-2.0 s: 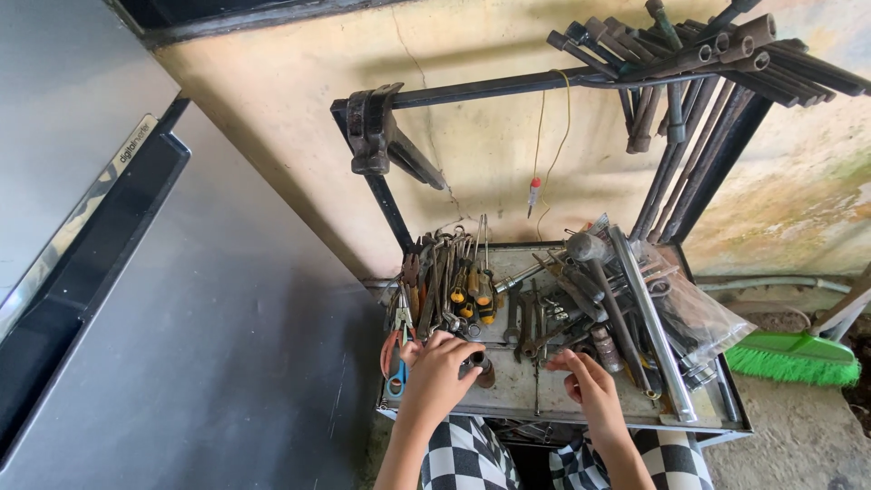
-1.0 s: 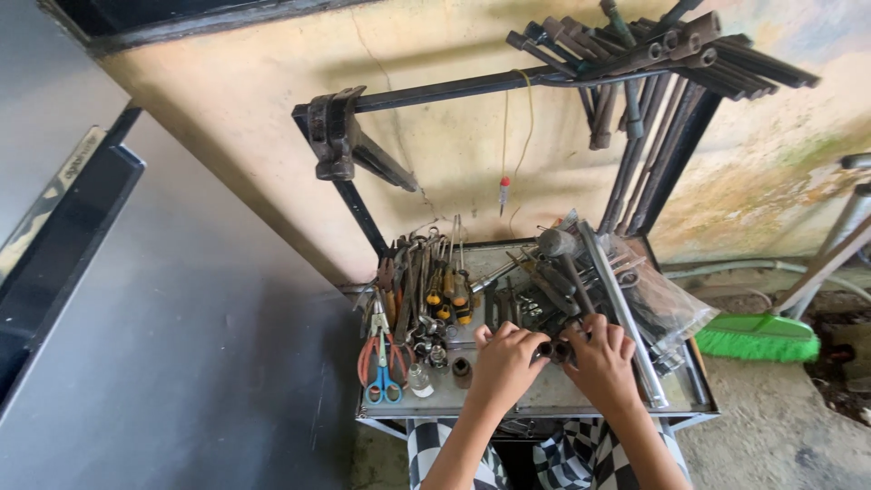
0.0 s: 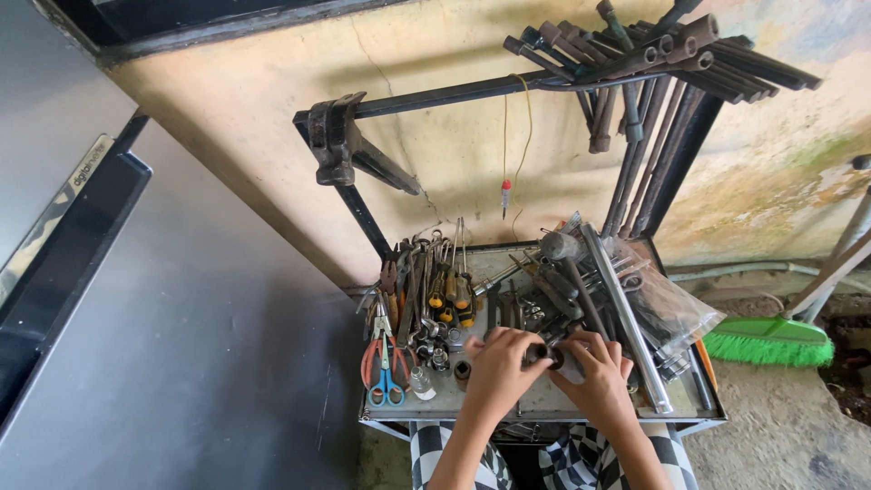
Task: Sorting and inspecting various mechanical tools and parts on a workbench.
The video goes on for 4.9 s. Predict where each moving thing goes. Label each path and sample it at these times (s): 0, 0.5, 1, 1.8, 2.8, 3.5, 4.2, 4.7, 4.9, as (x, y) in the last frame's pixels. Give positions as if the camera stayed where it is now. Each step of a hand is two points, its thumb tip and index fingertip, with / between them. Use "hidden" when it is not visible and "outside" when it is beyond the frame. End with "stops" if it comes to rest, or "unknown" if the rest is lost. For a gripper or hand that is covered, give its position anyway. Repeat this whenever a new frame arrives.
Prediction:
dark steel socket: (536, 353) (440, 334) (422, 346) (438, 357) hidden (437, 352) stops
rusty brown socket: (463, 373) (463, 373) (463, 373) (463, 373) (459, 369) (450, 378) (438, 372) stops
short dark rusty socket: (555, 358) (487, 367) stops
small steel socket: hidden hidden (474, 347) (489, 358) (484, 365) (523, 358) (524, 361) (492, 352) (511, 346)
left hand: (550, 366)/(541, 345) (457, 342)/(447, 329) (436, 353)/(426, 336) (451, 366)/(441, 348) (468, 391)/(460, 353) (459, 394)/(448, 375) (449, 387)/(430, 364) (502, 395)/(483, 368) (499, 391)/(472, 360)
right hand: (551, 378)/(561, 347) (486, 387)/(491, 356) (472, 359)/(473, 341) (492, 371)/(490, 350) (486, 384)/(481, 360) (504, 362)/(513, 345) (500, 358)/(507, 346) (490, 364)/(493, 345) (507, 351)/(513, 335)

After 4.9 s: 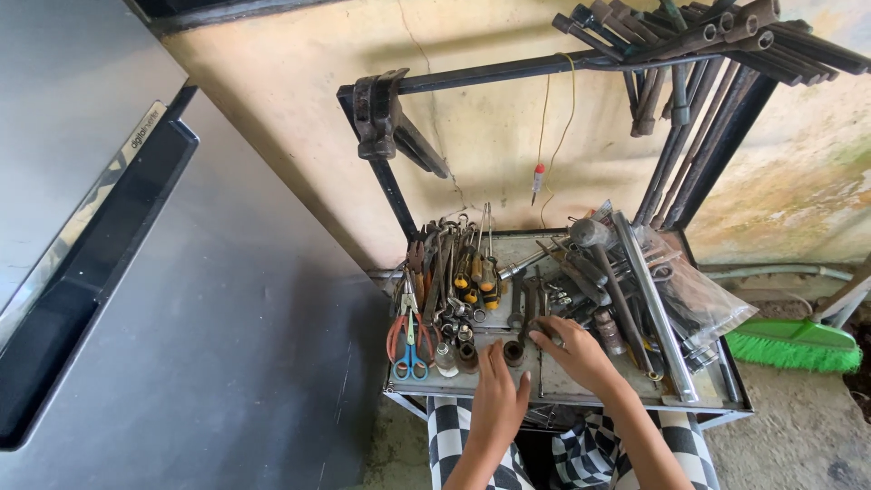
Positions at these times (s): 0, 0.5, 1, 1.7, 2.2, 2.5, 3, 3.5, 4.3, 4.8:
short dark rusty socket: (513, 353) (511, 353) (508, 354) (514, 350) (492, 355) (490, 354) (487, 346) (486, 348) hidden hidden
small steel socket: (539, 331) (512, 345) (512, 343) (513, 340) (484, 347) (486, 347) hidden hidden hidden hidden
left hand: (527, 374)/(500, 342) (521, 362)/(502, 343) (519, 363)/(503, 343) (458, 334)/(460, 307) (492, 369)/(490, 344) (492, 367)/(488, 344) (486, 355)/(486, 334) (480, 354)/(483, 336) (491, 353)/(486, 339) (493, 353)/(486, 337)
right hand: (535, 336)/(541, 320) (512, 359)/(511, 338) (517, 358)/(517, 336) (515, 364)/(519, 333) (491, 374)/(494, 344) (491, 373)/(496, 344) (492, 363)/(493, 336) (503, 373)/(503, 339) (592, 330)/(640, 305) (607, 340)/(641, 320)

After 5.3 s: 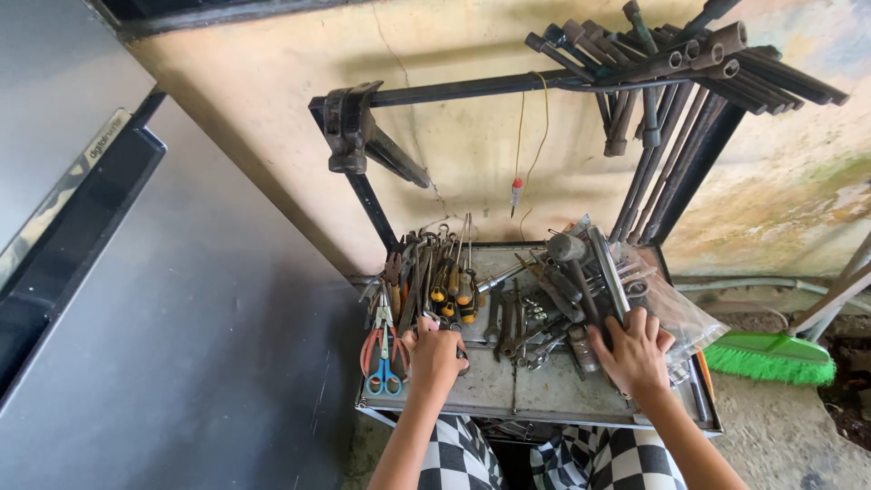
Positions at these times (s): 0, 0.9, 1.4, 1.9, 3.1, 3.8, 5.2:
long rusty socket: (584, 350) (587, 360) (554, 365) (470, 370) stops
left hand: (470, 370)/(464, 356) (597, 384)/(584, 345) (578, 377)/(565, 359) (483, 385)/(479, 357) (471, 316)/(480, 319) (470, 346)/(480, 331) (463, 377)/(465, 361)

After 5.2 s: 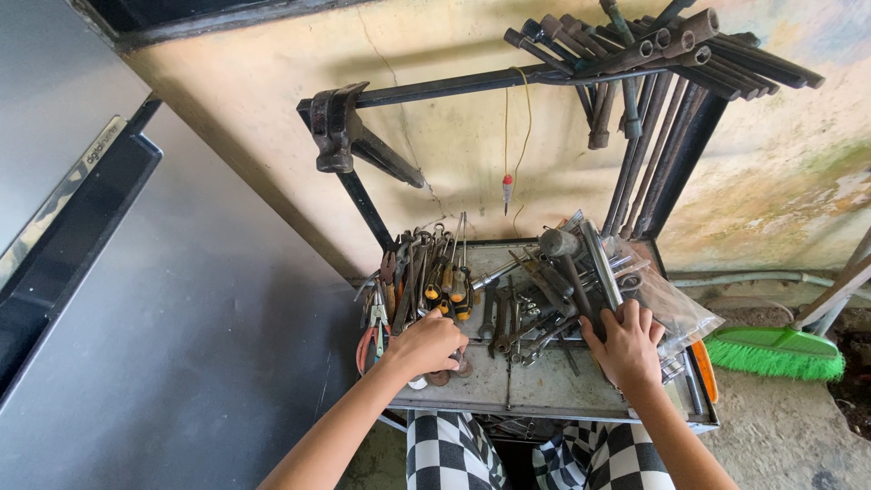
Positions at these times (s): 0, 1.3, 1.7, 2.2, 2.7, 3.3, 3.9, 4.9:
short chrome socket: hidden (431, 344) (426, 341) (415, 346) (422, 350) (430, 325) (446, 324) (447, 328)
left hand: (456, 369)/(458, 354) (445, 370)/(446, 341) (442, 366)/(441, 344) (431, 363)/(430, 343) (437, 370)/(435, 346) (446, 337)/(443, 318) (453, 338)/(452, 322) (450, 341)/(446, 326)
right hand: (580, 327)/(601, 322) (583, 327)/(604, 321) (583, 326)/(604, 320) (583, 326)/(604, 318) (584, 325)/(605, 317) (584, 325)/(604, 317) (582, 325)/(604, 320) (466, 352)/(459, 333)

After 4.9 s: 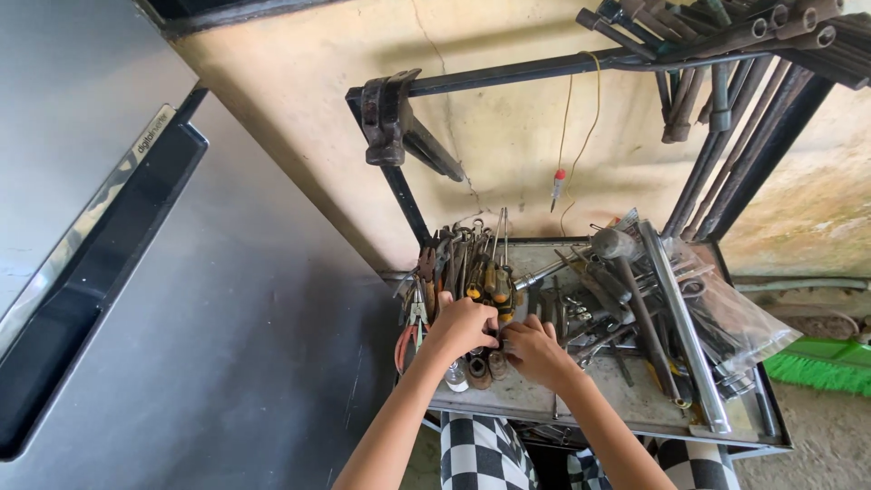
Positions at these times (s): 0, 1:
right hand: (512, 359)/(504, 338) (504, 323)/(493, 319)

